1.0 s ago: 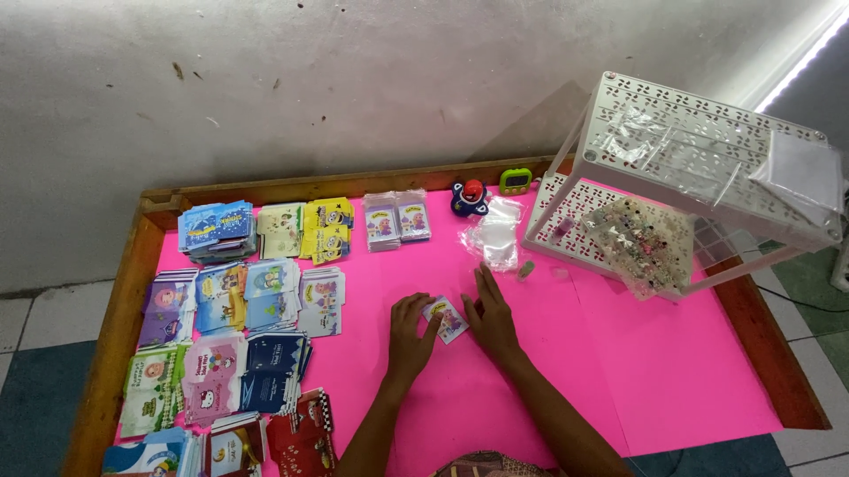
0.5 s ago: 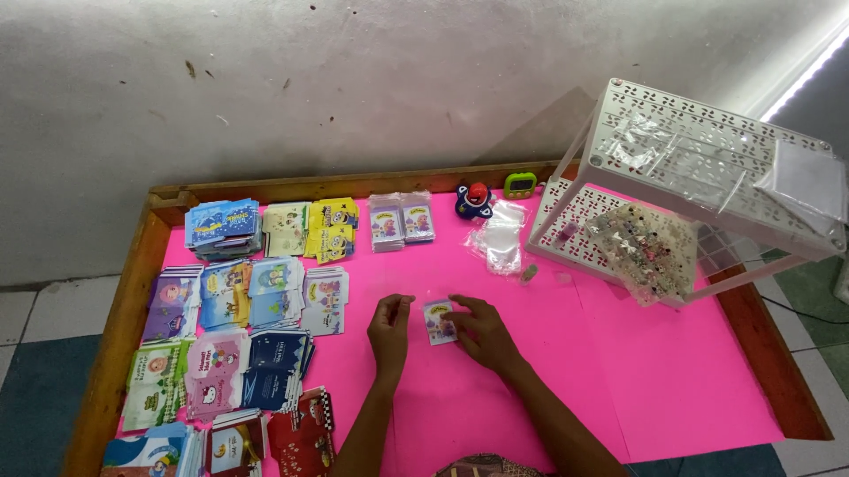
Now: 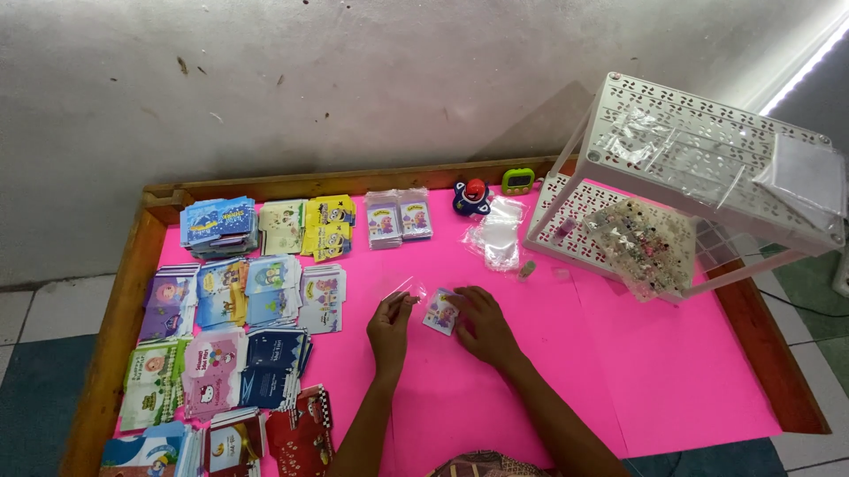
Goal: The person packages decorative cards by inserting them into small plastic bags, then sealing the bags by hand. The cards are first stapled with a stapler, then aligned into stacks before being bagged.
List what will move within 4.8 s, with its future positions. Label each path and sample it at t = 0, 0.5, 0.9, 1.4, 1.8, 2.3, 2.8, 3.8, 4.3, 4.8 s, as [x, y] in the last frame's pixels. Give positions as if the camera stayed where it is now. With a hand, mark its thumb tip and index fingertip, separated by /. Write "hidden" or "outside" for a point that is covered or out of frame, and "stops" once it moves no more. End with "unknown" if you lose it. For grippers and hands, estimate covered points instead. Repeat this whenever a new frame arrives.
small stack of lilac cartoon cards: [443, 311] [447, 328] [451, 330] [457, 325] [463, 317] [456, 318] [459, 315] [454, 319] [441, 310] [439, 307]
small clear plastic bag: [405, 291] [405, 293] [415, 300] [419, 305] [412, 295] [413, 294] [415, 294] [424, 298] [437, 307] [439, 305]
left hand: [409, 301]/[407, 294] [415, 302]/[414, 302] [412, 302]/[400, 282] [406, 303]/[397, 281] [412, 303]/[405, 287] [423, 306]/[415, 290] [424, 306]/[410, 291] [435, 308]/[424, 293] [428, 307]/[412, 291] [451, 320]/[437, 308]
right hand: [459, 323]/[447, 299] [443, 334]/[440, 313] [442, 336]/[450, 313] [453, 322]/[458, 299] [467, 305]/[466, 298] [454, 316]/[461, 305] [458, 313]/[470, 300] [457, 311]/[463, 305] [454, 315]/[462, 302] [459, 311]/[473, 302]

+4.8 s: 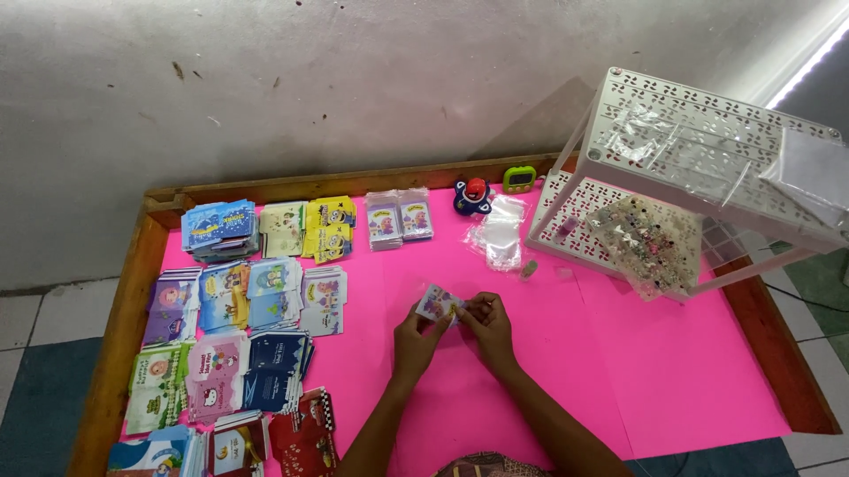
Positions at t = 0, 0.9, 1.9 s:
left hand: [450, 318]/[436, 306] [443, 318]/[438, 317] [426, 310]/[422, 300]
right hand: [458, 309]/[472, 300] [459, 311]/[482, 291] [471, 299]/[491, 281]

